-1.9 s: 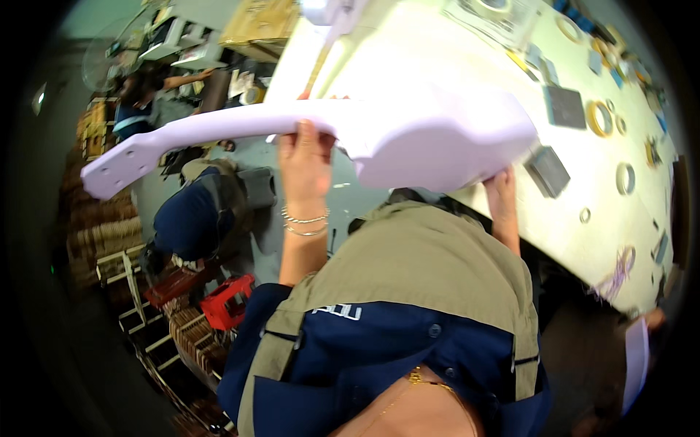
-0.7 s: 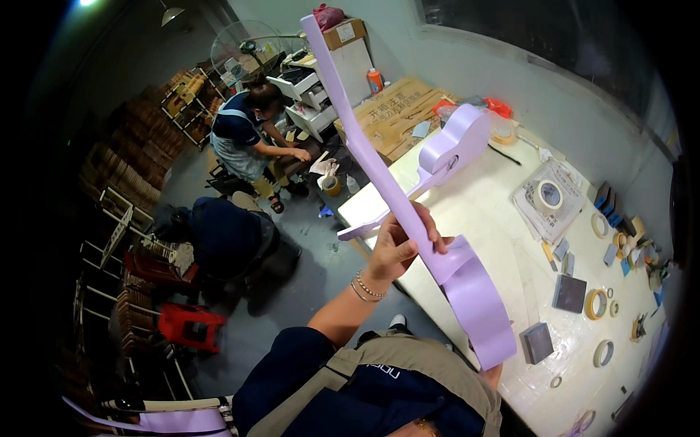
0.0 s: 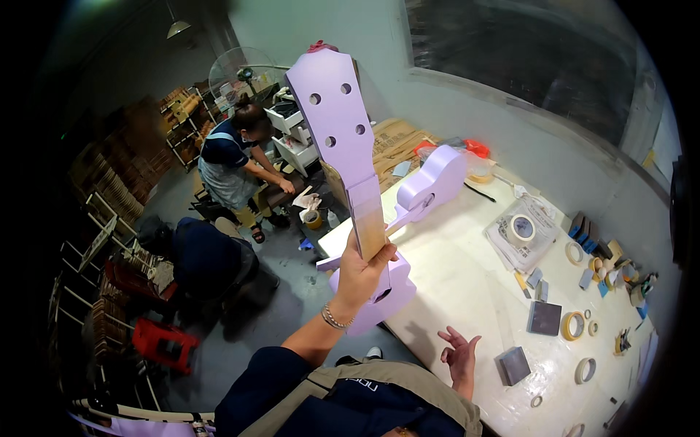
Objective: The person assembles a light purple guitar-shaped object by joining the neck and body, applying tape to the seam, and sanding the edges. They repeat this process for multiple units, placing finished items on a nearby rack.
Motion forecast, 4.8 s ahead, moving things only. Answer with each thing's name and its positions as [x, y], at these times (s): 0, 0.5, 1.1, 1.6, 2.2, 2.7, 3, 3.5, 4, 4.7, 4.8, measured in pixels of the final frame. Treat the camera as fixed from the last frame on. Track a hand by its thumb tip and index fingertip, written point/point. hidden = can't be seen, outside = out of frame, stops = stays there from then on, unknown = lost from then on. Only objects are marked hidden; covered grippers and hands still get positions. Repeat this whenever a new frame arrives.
light purple ukulele: [374, 273] [457, 308] [440, 308] [443, 304] [437, 307] [477, 276] [485, 269] [483, 273] [507, 271] [481, 333] [478, 343]
purple strip of masking tape: hidden hidden hidden hidden hidden [417, 306] [386, 315] [318, 241] [236, 306] [371, 292] [371, 291]
left hand: [394, 247]/[383, 226] [475, 247]/[483, 211] [484, 221]/[480, 207] [461, 209]/[457, 199] [451, 203]/[444, 203] [382, 327]/[372, 325] [320, 322]/[325, 325] [206, 245]/[213, 245] [169, 295]/[165, 291] [373, 282]/[371, 279] [373, 280]/[368, 276]
right hand: [482, 333]/[449, 328] [439, 292]/[459, 250] [451, 280]/[468, 244] [441, 276]/[462, 243] [445, 265]/[460, 239] [504, 223]/[500, 212] [500, 221]/[507, 207] [511, 255]/[491, 234] [545, 259]/[528, 232] [479, 308]/[489, 286] [475, 321]/[483, 302]

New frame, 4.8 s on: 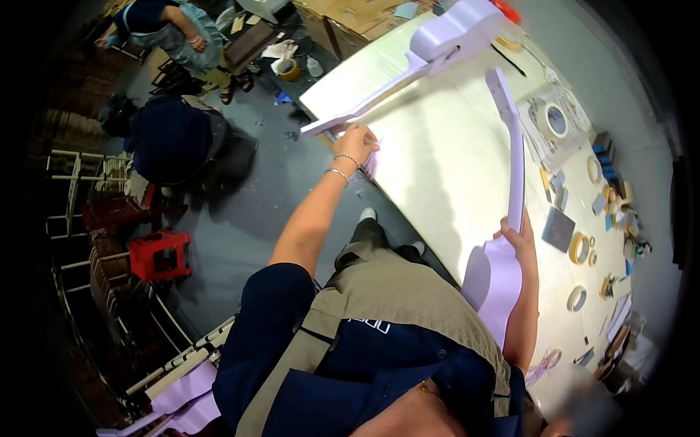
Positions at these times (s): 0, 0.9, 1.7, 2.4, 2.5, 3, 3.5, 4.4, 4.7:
light purple ukulele: [501, 251] [471, 241] [474, 240] [478, 245] [478, 242] [484, 236] [485, 238] [481, 233] [479, 234]
blade with yellow taped handle: [547, 183] [547, 183] [547, 183] [538, 223] [538, 216] [522, 220] [517, 218] [500, 214] [498, 212]
left hand: [375, 146]/[368, 140] [490, 213]/[480, 196] [485, 217]/[481, 198] [490, 225]/[480, 198] [491, 218]/[479, 200] [496, 187]/[492, 195] [494, 185]/[489, 196] [489, 182]/[486, 193] [488, 183]/[484, 193]
right hand: [504, 226]/[511, 200] [514, 244]/[531, 231] [540, 188]/[544, 189] [539, 219]/[542, 210] [531, 220]/[545, 208] [511, 226]/[510, 222] [515, 224]/[509, 218] [508, 220]/[502, 216] [508, 219]/[502, 214]

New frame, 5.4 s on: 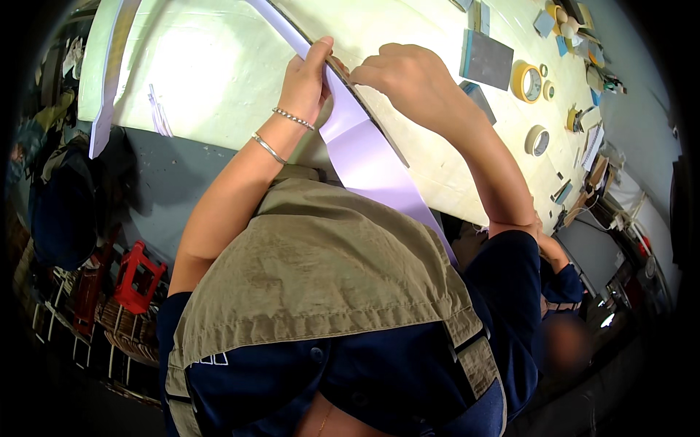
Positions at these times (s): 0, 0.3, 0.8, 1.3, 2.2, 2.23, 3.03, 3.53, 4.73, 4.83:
light purple ukulele: [347, 120] [347, 119] [346, 119] [346, 119] [347, 119] [347, 119] [346, 120] [356, 137] [367, 142] [367, 143]
blade with yellow taped handle: [354, 84] [367, 103] [374, 111] hidden hidden hidden [413, 102] [448, 99] [338, 8] [350, 17]
left hand: [328, 40]/[331, 54] [330, 40]/[333, 55] [329, 39]/[332, 55] [327, 40]/[331, 54] [328, 38]/[331, 55] [328, 38]/[331, 55] [326, 37]/[330, 53] [362, 100]/[333, 70] [368, 120]/[343, 69] [367, 121]/[342, 69]
right hand: [381, 82]/[365, 80] [392, 94]/[376, 94] [396, 98]/[384, 100] [396, 102]/[386, 103] [394, 98]/[382, 99] [390, 92]/[377, 94] [395, 111]/[387, 98] [431, 93]/[428, 84] [316, 24]/[307, 17] [327, 32]/[319, 26]

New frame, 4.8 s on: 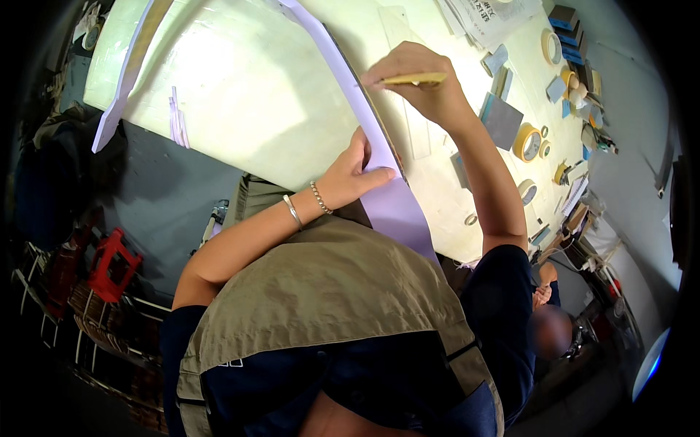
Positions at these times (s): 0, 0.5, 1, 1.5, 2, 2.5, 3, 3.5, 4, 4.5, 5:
light purple ukulele: [385, 192] [385, 188] [377, 185] [372, 172] [375, 175] [373, 171] [375, 169] [377, 170] [378, 172] [384, 180] [388, 177]
blade with yellow taped handle: [405, 80] [425, 126] [443, 141] [454, 64] stops
gray and blue sanding block: [459, 172] [459, 172] [459, 172] [471, 166] [431, 190] [421, 167] [420, 164] [412, 156] [394, 117] [356, 55] [346, 24]
left hand: [390, 174]/[372, 114] [382, 172]/[375, 115] [379, 169]/[367, 112] [377, 119]/[357, 91] [366, 119]/[371, 122] [360, 118]/[362, 100] [366, 118]/[361, 94] [362, 116]/[359, 90] [360, 117]/[363, 96] [366, 126]/[362, 103] [375, 131]/[364, 108]
right hand: [377, 85]/[373, 79] [400, 124]/[394, 121] [416, 144]/[415, 146] [454, 174]/[479, 147] [431, 180]/[431, 151] [413, 155]/[420, 129] [416, 139]/[420, 118] [409, 132]/[418, 111] [387, 89]/[397, 71] [354, 20]/[368, 17] outside

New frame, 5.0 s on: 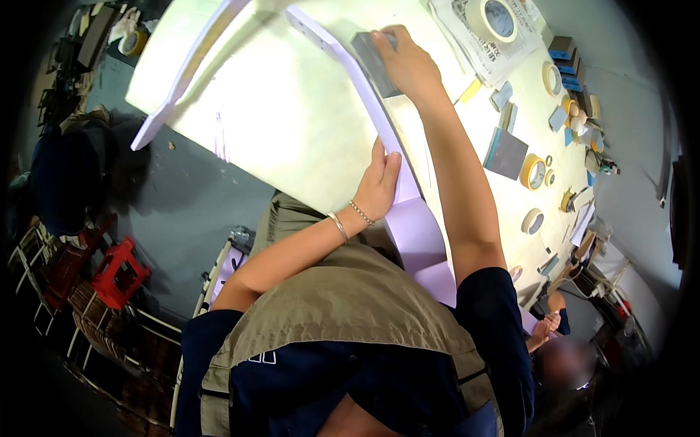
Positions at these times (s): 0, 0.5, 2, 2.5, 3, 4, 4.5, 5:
light purple ukulele: [407, 201] [494, 161] [399, 133] [402, 134] [406, 142] [402, 144] [398, 136] [402, 146]
gray and blue sanding block: [377, 63] [545, 218] [451, 268] [454, 250] [463, 233] [455, 262] [463, 264] [498, 228]
left hand: [398, 159]/[387, 140] [576, 207]/[597, 139] [456, 128]/[444, 113] [460, 132]/[447, 118] [470, 137]/[453, 121] [465, 130]/[446, 122] [460, 117]/[442, 112] [380, 220]/[378, 203]
right hand: [379, 39]/[388, 39] [563, 206]/[556, 188] [430, 240]/[442, 224] [428, 217]/[441, 201] [434, 191]/[444, 175] [433, 230]/[436, 213] [441, 234]/[447, 218] [470, 95]/[464, 89]

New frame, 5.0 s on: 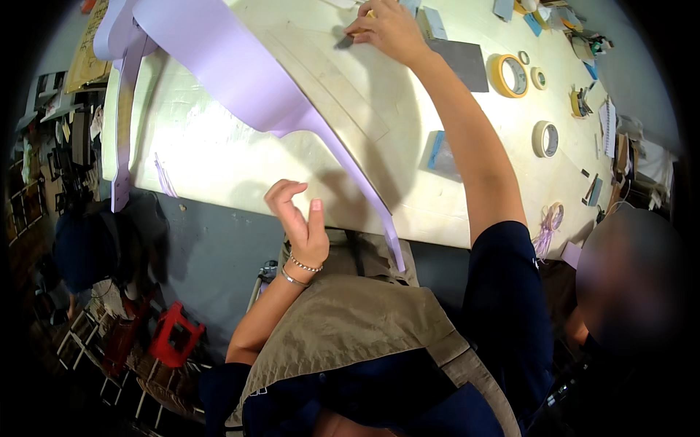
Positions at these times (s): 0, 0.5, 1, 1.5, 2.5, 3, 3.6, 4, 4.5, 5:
blade with yellow taped handle: [352, 36] [359, 79] [385, 124] [321, 94] [301, 96] [294, 95] [303, 103] [299, 100] [303, 106] [308, 110]
left hand: [314, 200]/[301, 182] [318, 147]/[318, 132] [331, 115]/[333, 118] [337, 120]/[335, 121] [342, 118]/[342, 126] [343, 117]/[345, 124] [345, 119]/[345, 126] [351, 126]/[346, 125] [360, 144]/[348, 126] [363, 157]/[348, 126]
right hand: [368, 27]/[355, 25] [349, 96]/[369, 78] [376, 143]/[369, 140] [342, 107]/[335, 98] [338, 104]/[342, 101] [335, 97]/[341, 96] [348, 108]/[349, 104] [343, 104]/[347, 101] [349, 111]/[352, 111] [350, 114]/[353, 113]

